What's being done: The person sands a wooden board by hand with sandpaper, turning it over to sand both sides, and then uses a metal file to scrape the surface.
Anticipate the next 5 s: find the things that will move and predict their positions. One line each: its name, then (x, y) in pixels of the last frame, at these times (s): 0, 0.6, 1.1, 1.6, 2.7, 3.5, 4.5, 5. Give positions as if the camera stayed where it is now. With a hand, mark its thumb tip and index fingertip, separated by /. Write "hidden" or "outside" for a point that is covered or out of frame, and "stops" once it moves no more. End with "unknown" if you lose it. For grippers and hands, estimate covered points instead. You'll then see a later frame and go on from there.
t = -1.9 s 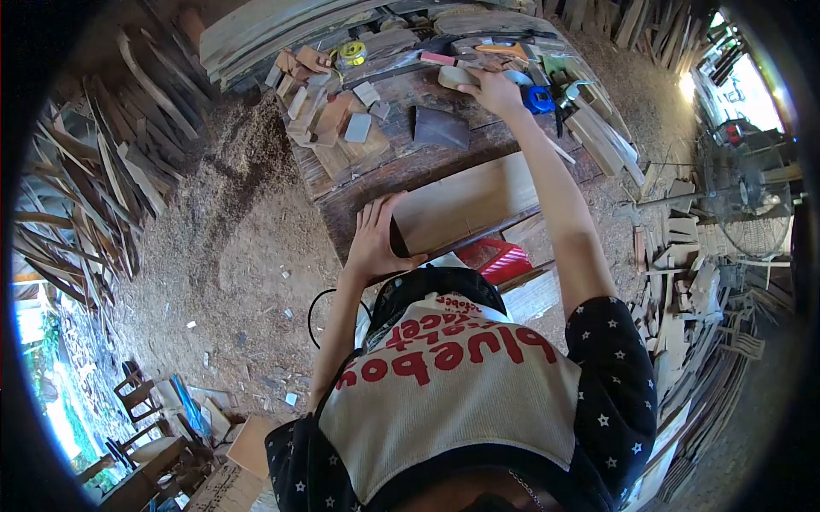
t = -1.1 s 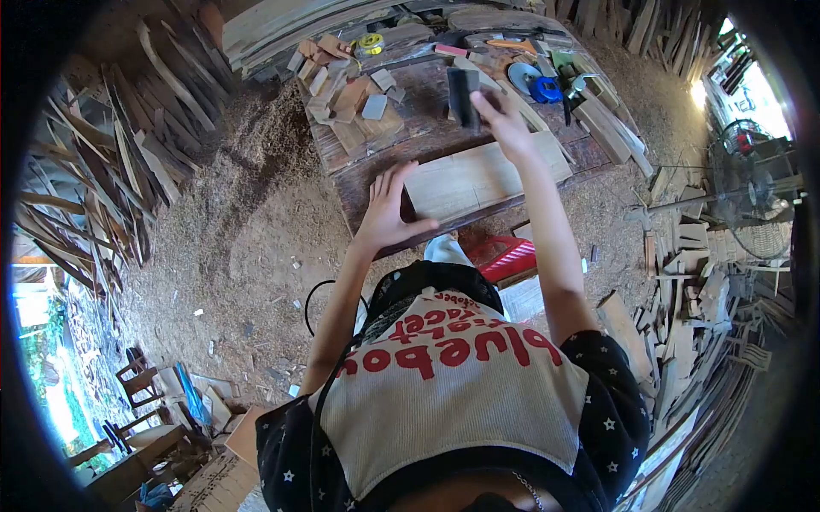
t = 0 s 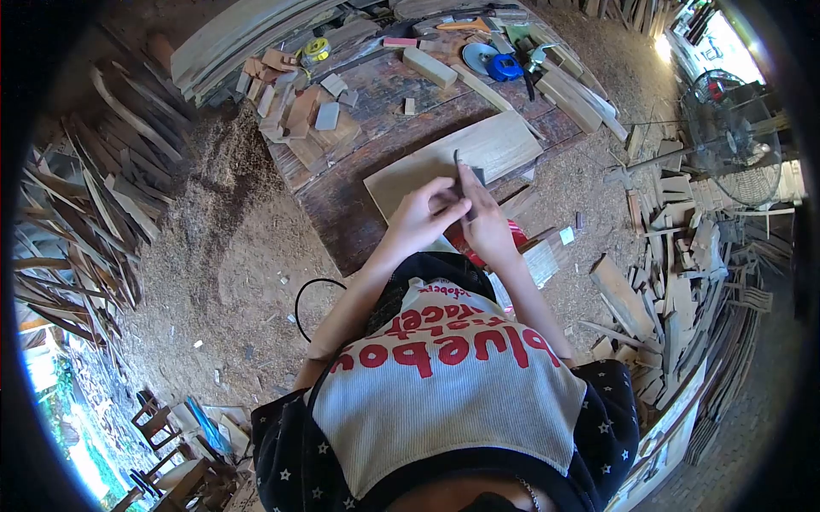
dark sandpaper sheet: (468, 173) (497, 150) (508, 147) (453, 167) (501, 132) (440, 153) (508, 124) (505, 132)
left hand: (468, 209)/(458, 189) (434, 216)/(399, 155) (433, 213)/(398, 156) (418, 223)/(377, 167) stops
right hand: (453, 210)/(466, 165) (489, 167)/(489, 146) (506, 156)/(502, 143) (455, 187)/(448, 171) (491, 143)/(489, 131) (438, 174)/(442, 167) (489, 143)/(492, 142) (488, 142)/(490, 136)

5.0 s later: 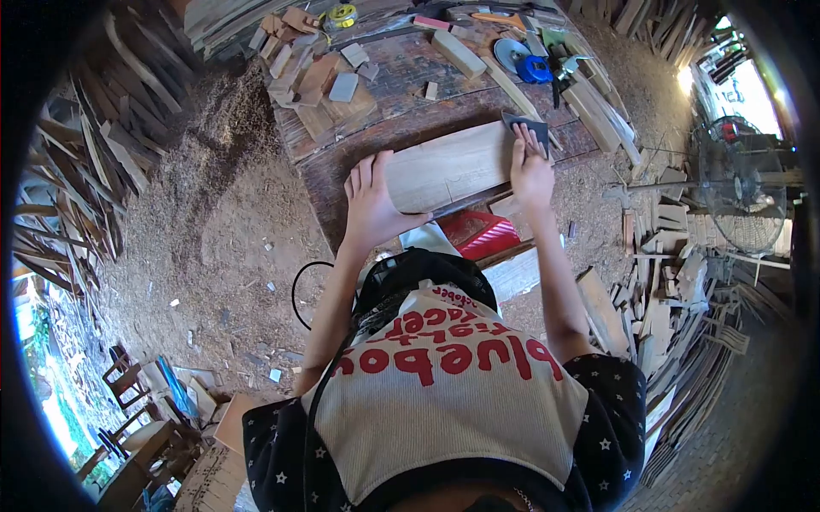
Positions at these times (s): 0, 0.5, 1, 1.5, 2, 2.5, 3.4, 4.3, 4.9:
dark sandpaper sheet: (527, 136) (515, 134) (473, 134) (440, 148) (452, 159) (469, 160) (462, 188) (486, 180) (540, 153)
right hand: (509, 144)/(511, 137) (505, 141)/(508, 126) (466, 152)/(465, 134) (424, 170)/(431, 150) (435, 181)/(443, 159) (455, 187)/(462, 162) (439, 213)/(448, 188) (477, 202)/(477, 185) (530, 162)/(531, 149)

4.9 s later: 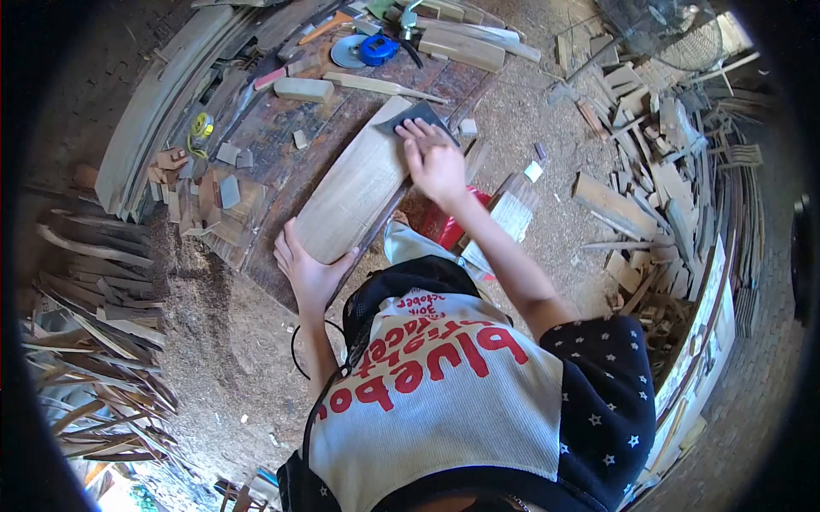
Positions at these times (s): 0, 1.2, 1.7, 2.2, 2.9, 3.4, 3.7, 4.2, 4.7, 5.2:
dark sandpaper sheet: (414, 127) (347, 155) (327, 177) (304, 253) (311, 227) (302, 252) (363, 173) (374, 176) (363, 186) (334, 218)
left hand: (350, 251)/(294, 216) (352, 252)/(290, 221) (320, 192)/(307, 160) (323, 263)/(305, 228) (328, 233)/(317, 198) (320, 262)/(307, 227) (377, 184)/(371, 148) (397, 185)/(388, 150) (384, 199)/(372, 162) (360, 227)/(343, 189)
right hand: (408, 142)/(404, 129) (355, 179)/(350, 165) (333, 198)/(325, 189) (396, 136)/(405, 150) (390, 133)/(400, 141) stops

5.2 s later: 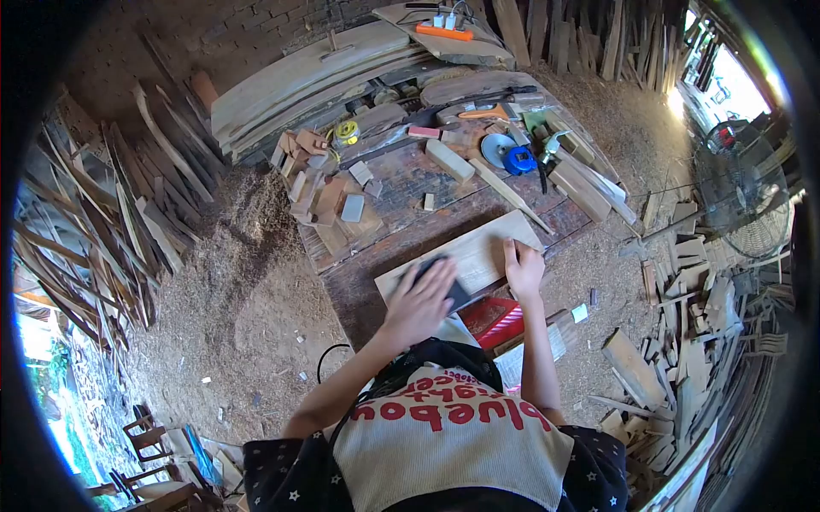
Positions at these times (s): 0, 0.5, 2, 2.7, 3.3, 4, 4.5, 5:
dark sandpaper sheet: (434, 284) (402, 295) (464, 243) (441, 273) (442, 279) (419, 287) (438, 282) (470, 271)
left hand: (450, 302)/(454, 267) (420, 310)/(419, 274) (476, 257)/(477, 225) (452, 288)/(453, 255) (453, 294)/(456, 259) (427, 305)/(437, 273) (446, 298)/(458, 267) (475, 289)/(485, 258)
right hand: (508, 238)/(508, 250) (510, 238)/(508, 249) (510, 239)/(511, 249) (509, 240)/(509, 251) (524, 235)/(522, 259) (534, 232)/(534, 254) (530, 234)/(530, 256) (526, 232)/(522, 256)

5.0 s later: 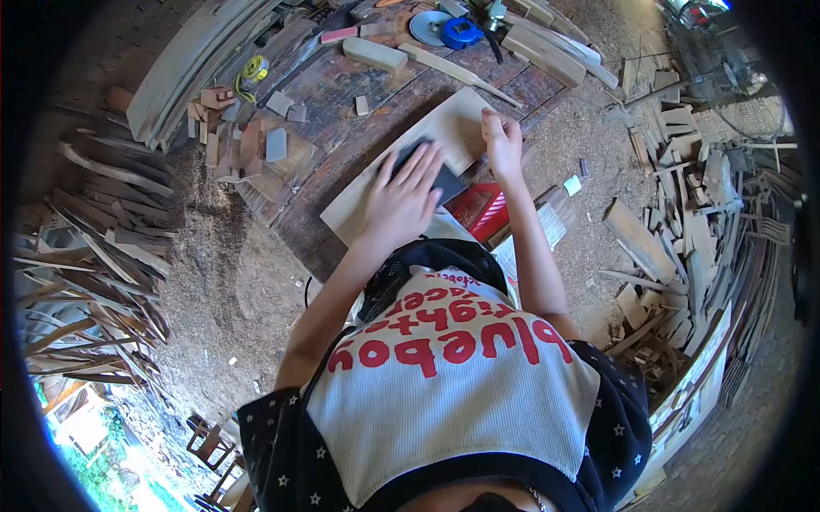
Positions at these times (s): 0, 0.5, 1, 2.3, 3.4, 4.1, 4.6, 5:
dark sandpaper sheet: (425, 172) (443, 160) (430, 161) (418, 176) (439, 155) (417, 163) (415, 138) (340, 199)
left hand: (437, 192)/(439, 152) (456, 176)/(459, 140) (451, 172)/(441, 134) (441, 194)/(429, 153) (457, 176)/(445, 134) (433, 181)/(428, 139) (437, 156)/(431, 117) (362, 215)/(349, 176)
right hand: (485, 110)/(487, 139) (486, 109)/(484, 134) (481, 107)/(486, 131) (486, 111)/(489, 114) (480, 112)/(489, 139) (475, 114)/(479, 133) (454, 125)/(463, 136) (455, 127)/(462, 139)

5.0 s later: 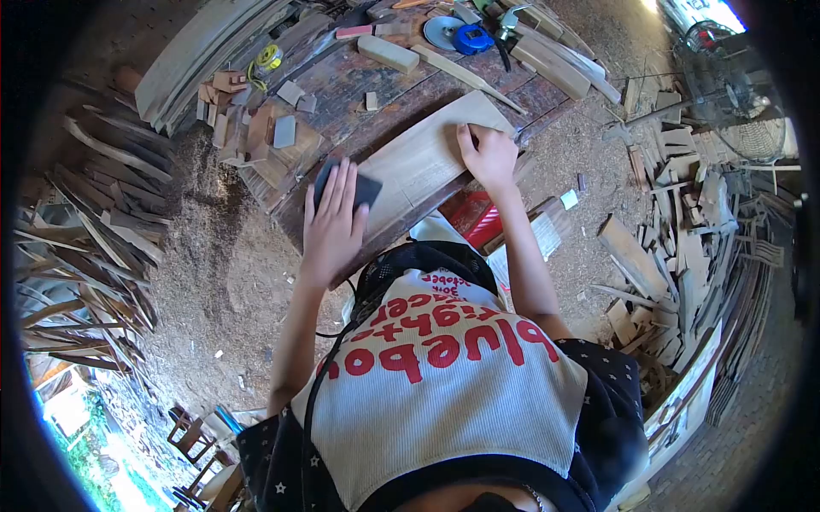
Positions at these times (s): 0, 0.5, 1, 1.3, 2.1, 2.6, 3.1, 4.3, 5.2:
wide pale wooden board: (418, 166) (418, 164) (415, 168) (417, 169) (421, 190) (403, 164) (396, 158) (386, 169) (401, 163)
dark sandpaper sheet: (345, 188) (379, 189) (448, 168) (380, 213) (462, 160) (460, 139) (401, 147) (444, 95) (469, 94)
left hand: (365, 206)/(355, 166) (393, 209)/(385, 168) (400, 185)/(412, 164) (363, 242)/(324, 188) (364, 257)/(325, 199) (333, 198)/(328, 191) (331, 188)/(320, 190) stops
right hand: (462, 127)/(468, 140) (500, 137)/(501, 159) (420, 195)/(431, 152) (363, 248)/(356, 214) (442, 191)/(433, 180) (436, 153)/(438, 150) (378, 170)/(385, 161) (436, 100)/(453, 107) (475, 95)/(476, 96)

